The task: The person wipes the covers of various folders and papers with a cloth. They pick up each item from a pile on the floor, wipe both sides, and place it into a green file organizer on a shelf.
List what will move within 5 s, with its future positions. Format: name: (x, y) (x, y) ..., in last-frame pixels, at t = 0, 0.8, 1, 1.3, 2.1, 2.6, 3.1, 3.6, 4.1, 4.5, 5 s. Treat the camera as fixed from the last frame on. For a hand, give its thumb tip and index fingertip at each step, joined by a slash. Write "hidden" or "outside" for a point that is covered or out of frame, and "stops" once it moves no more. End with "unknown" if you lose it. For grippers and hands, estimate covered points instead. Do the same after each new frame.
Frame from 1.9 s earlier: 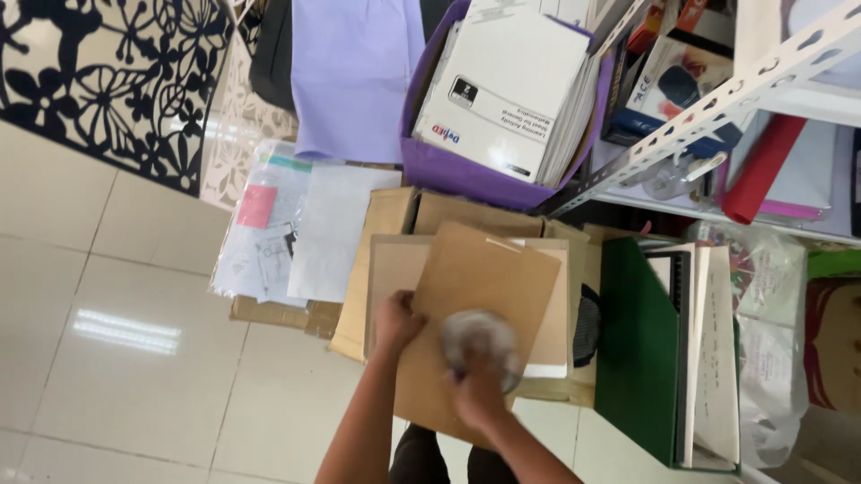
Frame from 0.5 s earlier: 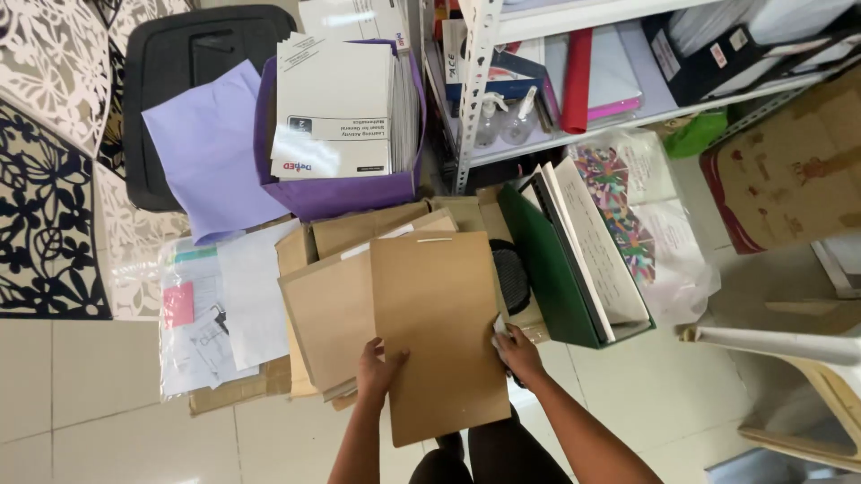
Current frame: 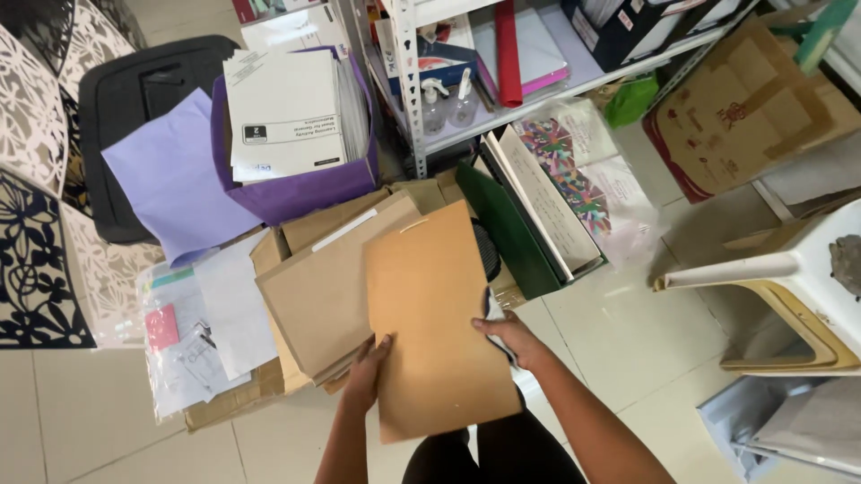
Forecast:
round navy and white cloth: (496, 327) (739, 155) (717, 156) (700, 147) (613, 184) (643, 147) (532, 200) (527, 192) (387, 258) (351, 240) (422, 239)
orange-brown folder with fastener: (437, 323) (702, 77) (661, 103) (644, 100) (545, 153) (577, 82) (497, 184) (507, 171) (538, 166) stops
bunch of notebooks and papers: (541, 202) (531, 199) (527, 193) (520, 194) (510, 191) (509, 190) (510, 188) (517, 187) stops
left hand: (391, 340)/(382, 337) (540, 246)/(554, 212) (550, 251)/(573, 222) (563, 260)/(573, 235) (558, 265)/(554, 250) (553, 268)/(550, 254) (554, 269)/(549, 257) (457, 302)/(447, 289) (334, 340)/(294, 330) (326, 340)/(296, 328) (346, 269)/(309, 238)
right hand: (475, 322)/(481, 317) (709, 151)/(713, 150) (695, 153)/(700, 150) (676, 148)/(682, 147) (609, 192)/(611, 165) (626, 151)/(630, 147) (537, 217)/(542, 203) (522, 212)/(526, 182) (364, 283)/(362, 247) (339, 275)/(326, 248) (420, 268)/(408, 235)

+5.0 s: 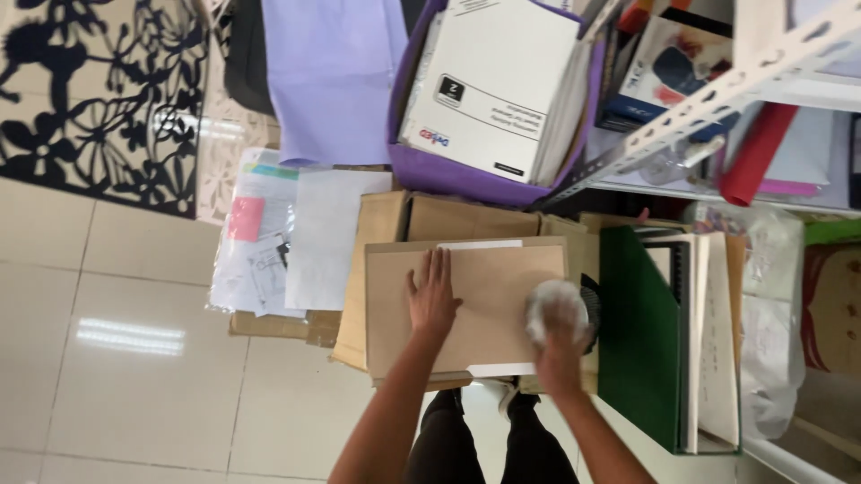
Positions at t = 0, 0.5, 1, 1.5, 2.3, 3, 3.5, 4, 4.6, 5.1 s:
round navy and white cloth: (557, 313) (615, 337) (636, 312) (489, 356) (432, 273) (556, 415) (703, 475) outside hidden hidden
plain tan folder with white tab: (468, 312) (507, 307) (487, 328) (491, 325) (486, 320) (468, 318) (742, 321) outside (827, 344) (667, 316)
bunch of notebooks and papers: (702, 336) (702, 336) (702, 336) (702, 336) (702, 336) (702, 336) (702, 336) (697, 320) (694, 325) (685, 328)
left hand: (460, 298)/(442, 248) (482, 285)/(486, 286) (425, 352)/(445, 336) (448, 359)/(447, 334) (435, 351)/(445, 333) (429, 361)/(440, 340) (805, 481)/(837, 459) (691, 394)/(736, 383) (697, 417)/(694, 392) (679, 421)/(691, 398)
right hand: (535, 340)/(545, 302) (626, 343)/(621, 342) (606, 326)/(631, 293) (500, 377)/(491, 346) (425, 305)/(409, 279) (566, 417)/(554, 397) (748, 483)/(801, 427) outside (841, 440)/(849, 422) (675, 352)/(679, 357)

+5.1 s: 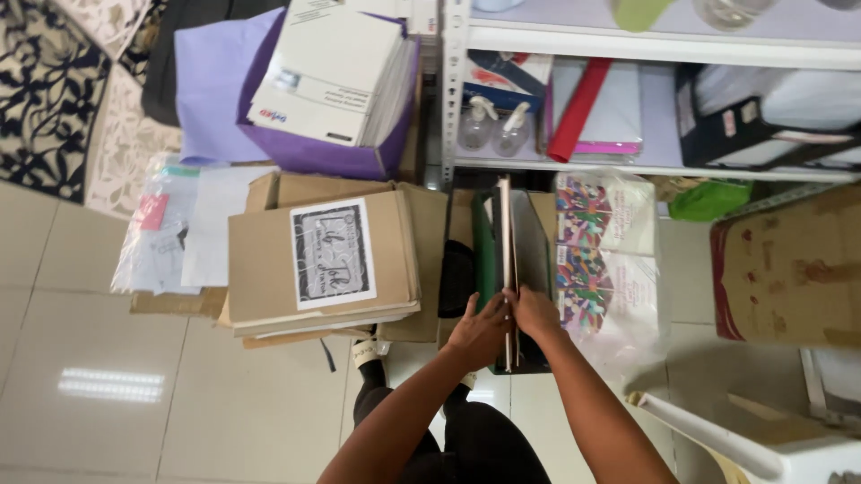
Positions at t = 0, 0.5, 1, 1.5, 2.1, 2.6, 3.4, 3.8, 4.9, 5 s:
round navy and white cloth: hidden (442, 284) (427, 313) (409, 261) (374, 262) (419, 326) (376, 269) (309, 240) (487, 284) (530, 251)
brown folder with Lib-Tok label: (320, 258) (320, 258) (339, 252) (324, 253) (307, 288) (358, 266) (339, 270) (351, 274) (357, 266) (427, 268)
left hand: (498, 340)/(510, 321) (321, 317)/(296, 302) (288, 304)/(259, 301) (279, 303)/(279, 305) (262, 316)/(230, 329) (307, 305)/(317, 298) (302, 312)/(297, 304) (309, 314)/(300, 305) (310, 325)/(313, 309) (356, 309)/(359, 291)
right hand: (508, 289)/(522, 297) (442, 279)/(450, 244) (413, 299)/(436, 281) (401, 257)/(415, 229) (365, 261)/(373, 236) (404, 310)/(413, 299) (364, 301)/(346, 279) (296, 270)/(287, 250) (511, 266)/(499, 265) (555, 230)/(523, 225)

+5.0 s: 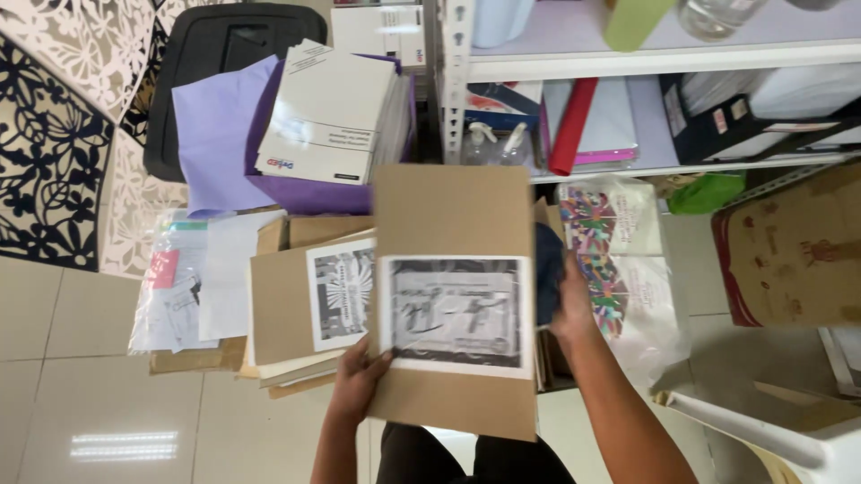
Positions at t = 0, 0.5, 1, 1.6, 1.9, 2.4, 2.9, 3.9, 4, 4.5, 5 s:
round navy and white cloth: (549, 273) (649, 306) (766, 345) (709, 347) (659, 337) (572, 316) (521, 314) (411, 308) (400, 312) (405, 305) (337, 297)
brown folder with Lib-Tok label: (453, 302) (663, 308) (687, 256) (687, 274) (638, 253) (556, 270) (530, 274) hidden hidden hidden hidden
brown folder with sunburst label: (330, 296) (330, 296) (330, 296) (330, 296) (330, 296) (330, 296) (330, 296) (330, 296) (371, 293) (350, 289) (371, 315)
bunch of notebooks and papers: (553, 290) (553, 290) (553, 290) (512, 268) (518, 268) (517, 262) (528, 281) stops
left hand: (388, 352)/(387, 333) (548, 322)/(556, 305) (591, 291)/(591, 267) (537, 328)/(533, 307) (545, 331)/(539, 311) (540, 329)/(535, 308) (503, 353)/(499, 327) (317, 265)/(311, 239) (323, 267)/(316, 245) (287, 280)/(283, 263) (315, 358)/(300, 344)
right hand: (571, 250)/(538, 247) (714, 274)/(652, 257) (719, 325)/(711, 316) (681, 335)/(686, 328) (643, 327)/(654, 309) (571, 328)/(579, 293) (548, 311)/(539, 301) (410, 288)/(428, 282) (400, 294)/(418, 290) (409, 302)/(419, 292) (336, 317)/(330, 282)

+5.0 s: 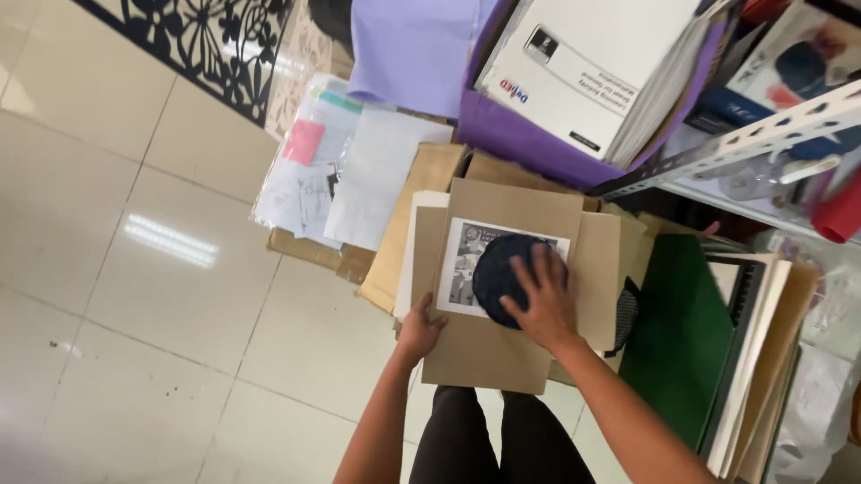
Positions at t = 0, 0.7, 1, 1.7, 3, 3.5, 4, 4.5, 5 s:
round navy and white cloth: (517, 280) (534, 282) (456, 289) (815, 420) (483, 334) (854, 432) outside outside (779, 408)
brown folder with sunburst label: (500, 285) (497, 282) (499, 278) (580, 359) (508, 292) (791, 390) outside outside (849, 359)
bunch of notebooks and papers: (751, 363) (751, 363) (751, 363) (751, 363) (751, 363) (751, 363) (778, 339) (767, 343) (782, 349)
left hand: (444, 319)/(428, 293) (442, 315)/(429, 297) (440, 318)/(442, 312) (443, 334)/(426, 303) (429, 333)/(422, 320) (630, 325)/(645, 305) (781, 418)/(856, 419) (748, 428)/(763, 401) (747, 431)/(760, 406)
right hand: (505, 300)/(517, 258) (521, 310)/(519, 274) (444, 318)/(440, 280) (764, 412)/(763, 357) (491, 360)/(461, 332) (832, 441)/(851, 383) outside outside (793, 387)/(811, 380)

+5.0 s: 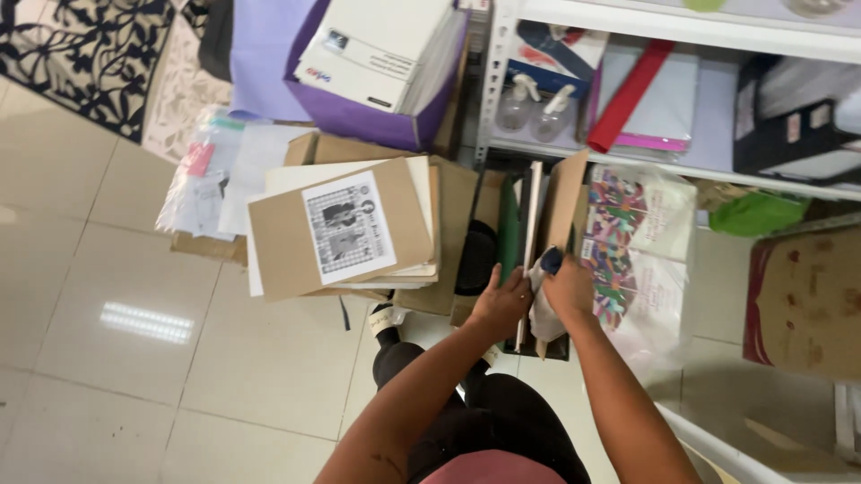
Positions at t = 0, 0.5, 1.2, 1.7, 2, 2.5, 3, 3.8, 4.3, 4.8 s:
round navy and white cloth: (546, 292) (541, 293) (566, 296) (476, 214) (342, 247) (370, 203) (328, 268) (375, 246) (412, 201) (423, 178)
brown folder with Face-Book label: (342, 227) (342, 227) (373, 253) (373, 244) (399, 262) (398, 274) (396, 253) (402, 256) (401, 259) (401, 274)
left hand: (521, 312)/(528, 291) (369, 263)/(368, 236) (318, 217)/(313, 197) (299, 223)/(296, 209) (325, 269)/(323, 257) (321, 272)/(322, 266) (303, 240)/(330, 246) (313, 268)/(315, 261) (312, 269)/(315, 262) (298, 248)/(306, 241)
right hand: (549, 272)/(562, 264) (539, 280)/(551, 277) (570, 272)/(577, 252) (489, 209)/(500, 195) (327, 277)/(318, 242) (342, 221)/(350, 190) (330, 289)/(304, 261) (358, 266)/(348, 240) (381, 213)/(393, 186) (391, 184)/(397, 160)

